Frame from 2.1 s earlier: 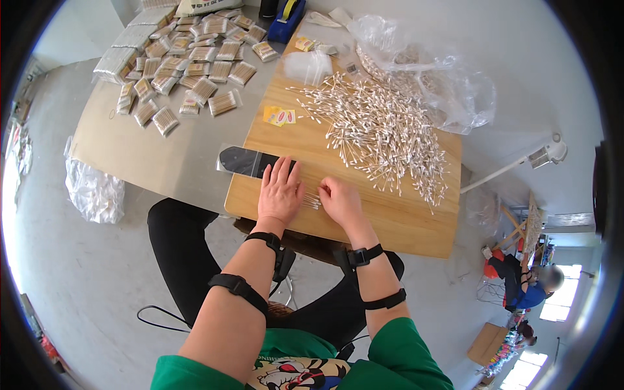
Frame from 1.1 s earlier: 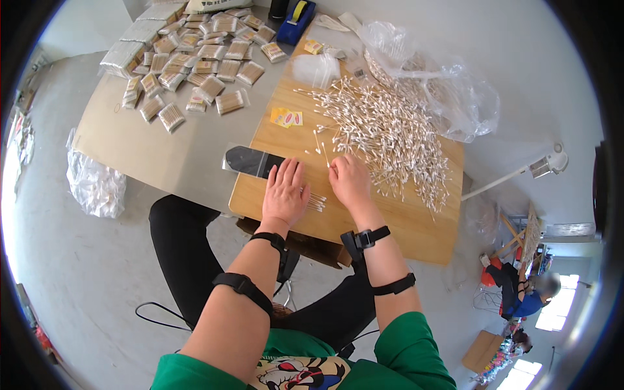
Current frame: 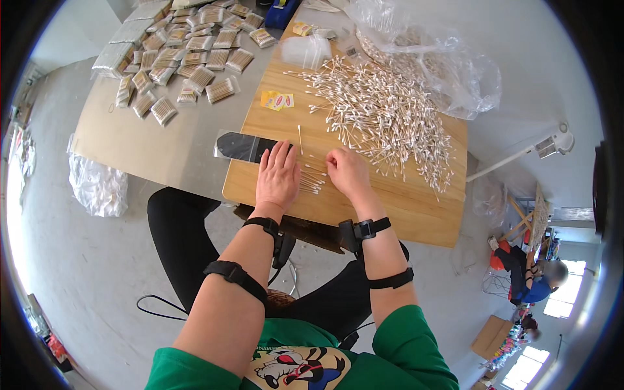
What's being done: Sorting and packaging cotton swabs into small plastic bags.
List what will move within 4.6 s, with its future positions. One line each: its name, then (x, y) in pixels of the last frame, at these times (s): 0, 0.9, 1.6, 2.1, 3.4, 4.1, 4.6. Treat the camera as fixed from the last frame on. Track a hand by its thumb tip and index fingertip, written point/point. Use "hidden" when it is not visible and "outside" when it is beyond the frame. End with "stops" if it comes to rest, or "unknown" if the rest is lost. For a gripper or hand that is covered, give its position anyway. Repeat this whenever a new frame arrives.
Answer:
right hand: (330, 162)/(332, 162) (326, 165)/(329, 166) (321, 163)/(324, 163) (344, 146)/(351, 147) (329, 160)/(333, 160) (325, 159)/(326, 156) (325, 152)/(326, 151)

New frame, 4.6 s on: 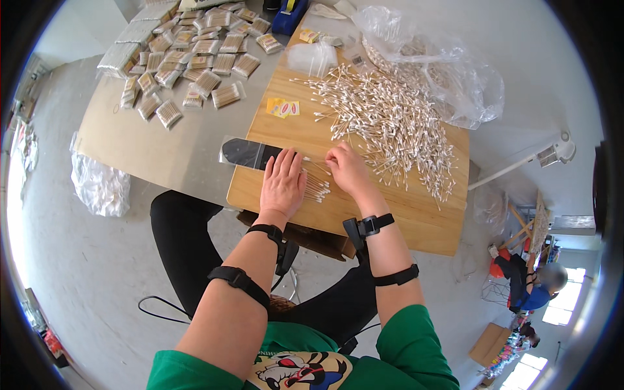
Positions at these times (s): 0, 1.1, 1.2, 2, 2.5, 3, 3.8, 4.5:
right hand: (328, 159)/(329, 158) (333, 156)/(334, 156) (333, 156)/(333, 156) (345, 177)/(341, 167) (345, 163)/(334, 151) (340, 172)/(332, 160) (330, 190)/(324, 201) (331, 188)/(324, 197)

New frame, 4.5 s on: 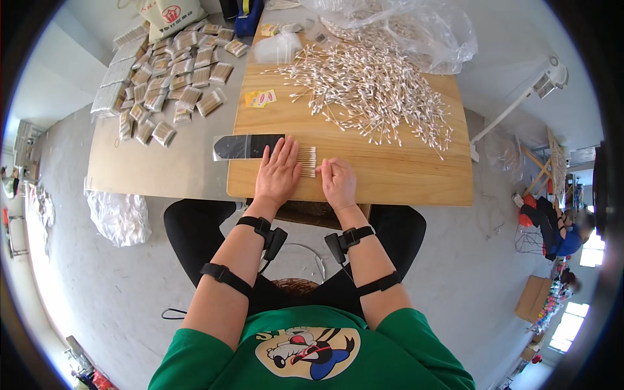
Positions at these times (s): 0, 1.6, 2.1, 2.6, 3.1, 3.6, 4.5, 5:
row of cotton swabs: (304, 162) (306, 163) (305, 164) (306, 166) (307, 165) (306, 157) (275, 149) (270, 147)
right hand: (325, 161)/(322, 172) (323, 154)/(321, 159) (319, 145)/(318, 146) (329, 143)/(329, 143) (317, 161)/(319, 160) (307, 173)/(313, 149) (282, 156)/(283, 131) (272, 154)/(275, 130)

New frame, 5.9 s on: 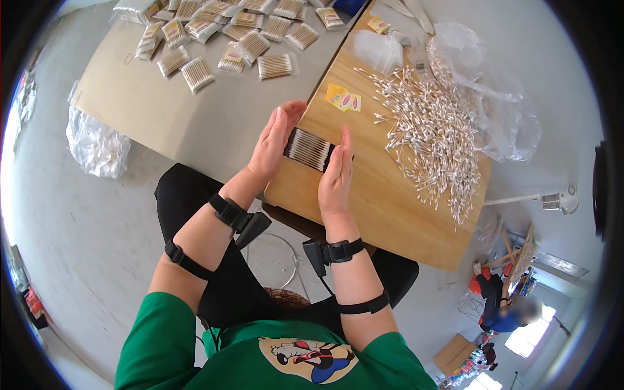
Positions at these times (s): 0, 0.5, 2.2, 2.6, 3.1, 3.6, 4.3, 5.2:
yellow paper label: (355, 102) (355, 102) (353, 106) (357, 116) (332, 151) (313, 153) (308, 149) (305, 145)
left hand: (280, 108)/(303, 102) (277, 106)/(306, 103) (290, 112)/(316, 111) unknown
right hand: (339, 147)/(344, 127) (337, 144)/(337, 122) (349, 107)/(361, 105) (365, 115)/(367, 116) (341, 150)/(344, 152) (323, 150)/(324, 150) (316, 145)/(322, 144) (384, 169)/(389, 169)

